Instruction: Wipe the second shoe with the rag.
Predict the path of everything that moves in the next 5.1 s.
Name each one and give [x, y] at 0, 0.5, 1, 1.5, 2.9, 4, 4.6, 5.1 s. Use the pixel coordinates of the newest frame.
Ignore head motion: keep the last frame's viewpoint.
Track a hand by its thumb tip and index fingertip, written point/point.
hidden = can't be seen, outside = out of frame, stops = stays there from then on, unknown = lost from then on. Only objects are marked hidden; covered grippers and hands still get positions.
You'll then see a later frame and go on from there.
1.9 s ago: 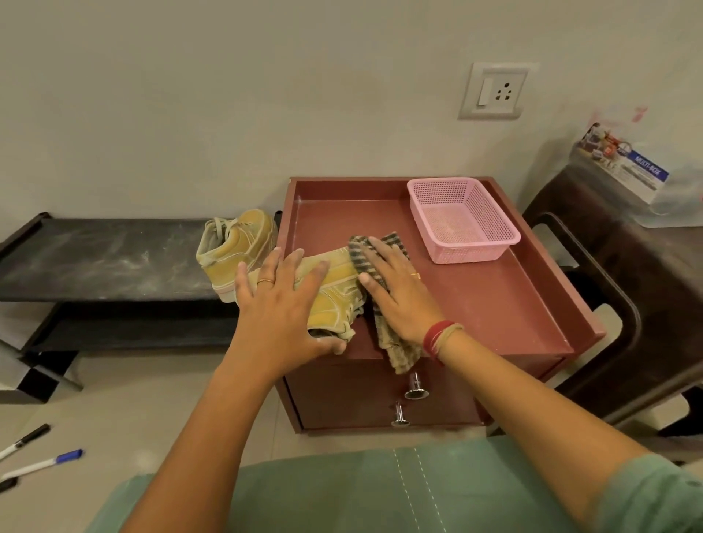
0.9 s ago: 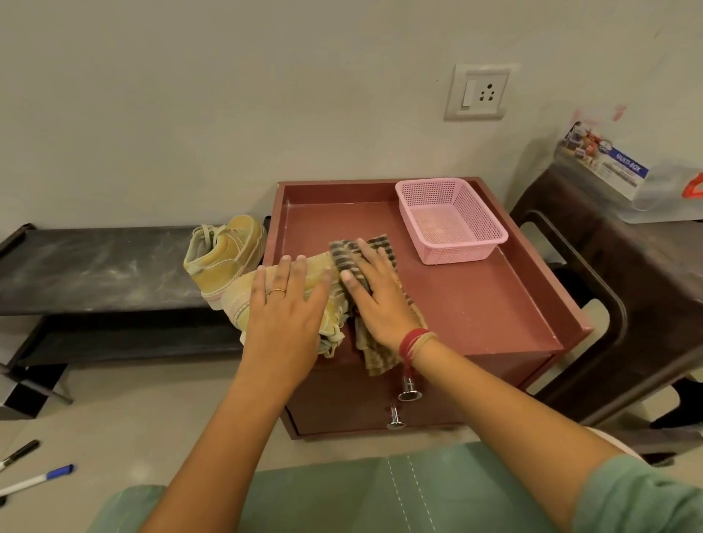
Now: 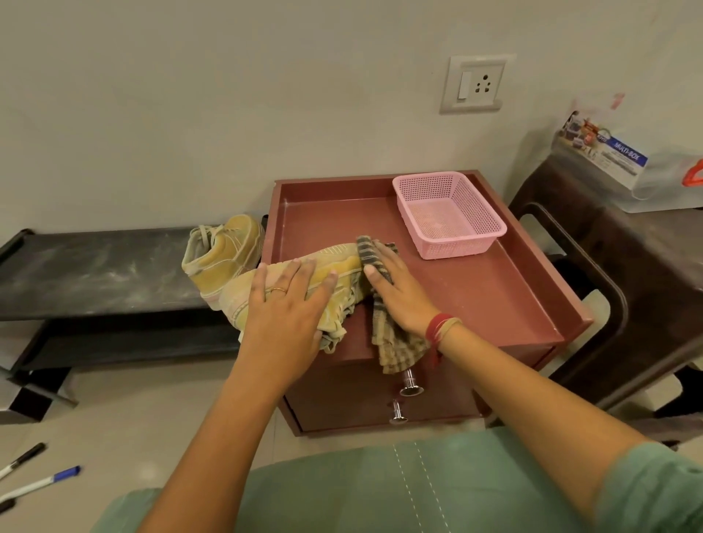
yellow sneaker: [319, 286] [317, 285] [312, 297] [331, 276] [309, 294] [343, 264] [304, 285] [296, 263]
striped checkered rag: [384, 306] [378, 302] [390, 282] [296, 301] [379, 296] [304, 283] [369, 306] [380, 281]
left hand: [306, 342]/[322, 280] [308, 338]/[324, 283] [312, 345]/[281, 248] [279, 350]/[232, 254] [303, 327]/[280, 250] [288, 313]/[253, 263] [284, 323]/[237, 258] [263, 282]/[230, 209]
right hand: [367, 264]/[366, 246] [364, 257]/[369, 241] [381, 240]/[378, 235] [242, 322]/[237, 283] [370, 251]/[371, 249] [261, 298]/[254, 257] [366, 263]/[379, 247] [380, 231]/[370, 232]

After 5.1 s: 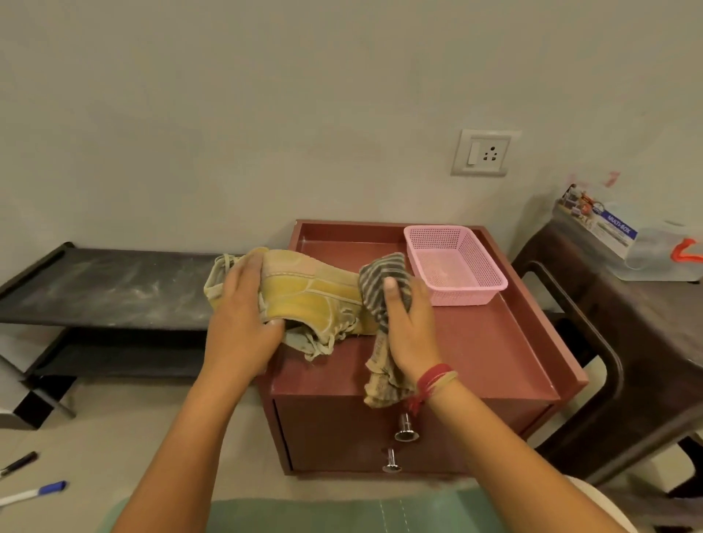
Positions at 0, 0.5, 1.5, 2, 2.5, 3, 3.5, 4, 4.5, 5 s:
yellow sneaker: [310, 297] [303, 297] [326, 295] [336, 281] [340, 284] [327, 280] [307, 292] [288, 305] [295, 310] [289, 303]
striped checkered rag: [384, 321] [351, 346] [359, 289] [379, 297] [385, 309] [366, 318] [366, 340] [350, 330] [342, 346] [331, 346]
left hand: [279, 311]/[259, 244] [323, 336]/[287, 238] [360, 299]/[341, 252] [359, 294]/[346, 238] [351, 299]/[342, 241] [343, 302]/[335, 242] [303, 304]/[293, 253] [311, 318]/[264, 253] [295, 292]/[259, 260] [300, 296]/[261, 258]
right hand: [388, 275]/[379, 275] [349, 294]/[343, 277] [348, 286]/[334, 258] [374, 245]/[359, 236] [380, 261]/[362, 250] [359, 272]/[343, 254] [356, 290]/[342, 282] [323, 317]/[325, 282] [333, 314]/[324, 286] [312, 323]/[306, 289]

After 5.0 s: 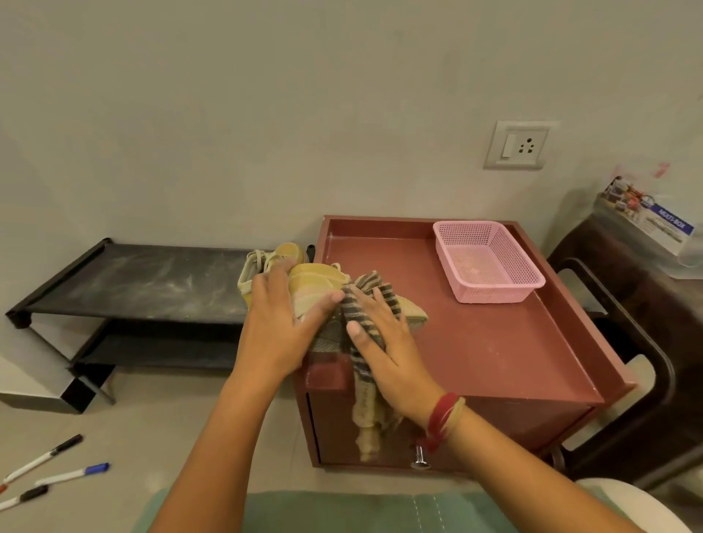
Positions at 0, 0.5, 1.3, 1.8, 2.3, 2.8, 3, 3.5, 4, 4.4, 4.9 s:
yellow sneaker: [325, 299] [323, 310] [339, 318] [342, 313] [340, 305] [351, 316] [353, 317] [355, 319] [354, 315] [346, 318] [356, 319]
striped checkered rag: [369, 343] [376, 337] [396, 347] [395, 352] [392, 323] [421, 342] [414, 341] [426, 352] [416, 337] [404, 337] [437, 361]
left hand: [338, 293]/[297, 254] [340, 336]/[300, 264] [355, 334]/[309, 282] [350, 337]/[311, 277] [356, 325]/[344, 281] [360, 329]/[353, 290] [360, 330]/[354, 289] [369, 332]/[352, 300] [370, 339]/[354, 293] [351, 346]/[346, 304] [349, 350]/[344, 306]
right hand: [351, 320]/[343, 286] [349, 336]/[346, 297] [384, 313]/[388, 283] [365, 339]/[358, 305] [360, 341]/[356, 312] [395, 309]/[391, 287] [393, 315]/[389, 291] [408, 303]/[408, 291] [391, 328]/[381, 298] [380, 346]/[366, 315] [421, 308]/[411, 301]

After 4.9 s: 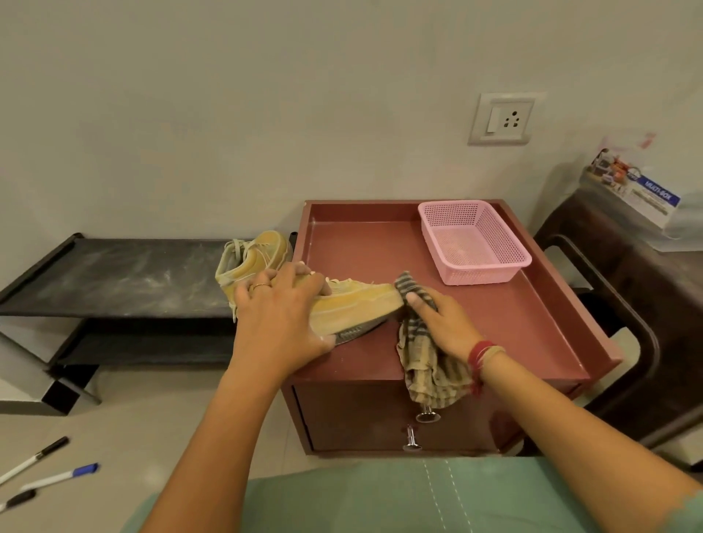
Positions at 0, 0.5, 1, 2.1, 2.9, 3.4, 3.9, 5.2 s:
yellow sneaker: [338, 307] [334, 307] [341, 307] [299, 310] [302, 299] [304, 295] [324, 300] [325, 302]
striped checkered rag: [424, 346] [400, 333] [420, 344] [344, 307] [344, 325] [347, 309] [406, 333] [418, 324]
left hand: [332, 340]/[326, 294] [334, 337]/[328, 290] [338, 336]/[330, 287] [300, 342]/[286, 273] [308, 338]/[295, 271] [304, 338]/[302, 270] [306, 338]/[311, 274] [303, 341]/[298, 259]
right hand: [406, 292]/[396, 286] [384, 319]/[374, 288] [410, 294]/[400, 290] [331, 297]/[328, 262] [346, 346]/[323, 308] [318, 337]/[305, 296] [397, 276]/[394, 277] [412, 277]/[402, 282]

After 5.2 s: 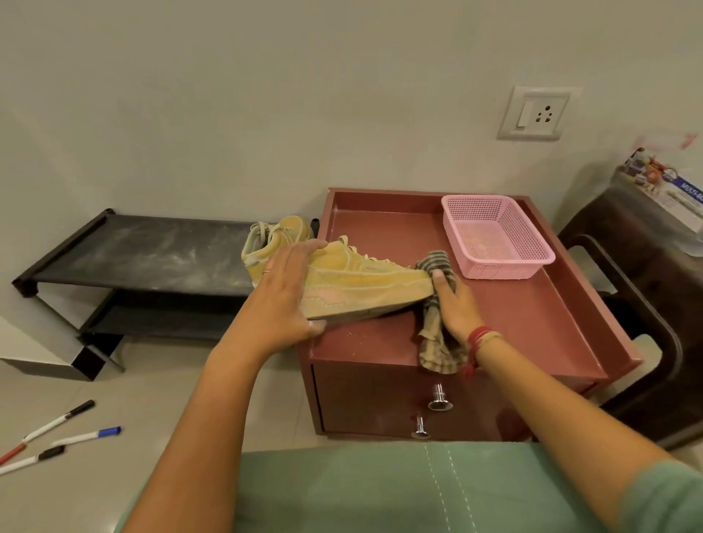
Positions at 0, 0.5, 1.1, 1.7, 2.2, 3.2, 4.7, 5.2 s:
yellow sneaker: [349, 286] [365, 279] [348, 284] [347, 303] [350, 293] [369, 276] [343, 297] [345, 284]
striped checkered rag: [437, 314] [338, 300] [420, 313] [417, 318] [418, 313] [441, 294] [445, 312] [448, 281]
left hand: [326, 322]/[326, 243] [337, 315]/[305, 220] [309, 324]/[334, 256] [331, 275]/[300, 251] [334, 289]/[283, 271] [373, 287]/[323, 244] [288, 346]/[303, 262] [312, 340]/[308, 272]
right hand: [434, 267]/[422, 273] [310, 338]/[297, 294] [421, 267]/[419, 259] [396, 280]/[394, 266] [419, 265]/[412, 266] [439, 245]/[435, 239] [461, 252]/[449, 261] [456, 247]/[451, 242]

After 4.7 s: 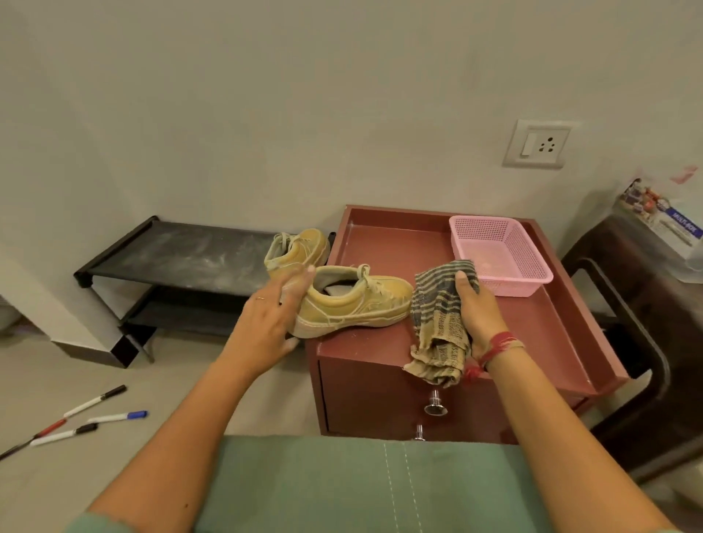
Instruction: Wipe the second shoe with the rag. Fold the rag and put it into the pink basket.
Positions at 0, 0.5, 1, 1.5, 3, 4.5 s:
yellow sneaker: [347, 300] [350, 289] [242, 238] [234, 237] [260, 243] [259, 248]
striped checkered rag: [442, 321] [446, 293] [411, 308] [404, 302] [404, 302] [398, 325]
left hand: [297, 340]/[313, 267] [318, 336]/[318, 276] [254, 286]/[203, 237] [246, 277]/[211, 243] [297, 285]/[276, 266] [367, 320]/[348, 314]
right hand: [454, 266]/[446, 274] [452, 261]/[448, 257] [375, 309]/[375, 301] [379, 317]/[369, 295] [372, 316]/[373, 291] [402, 304]/[395, 281]

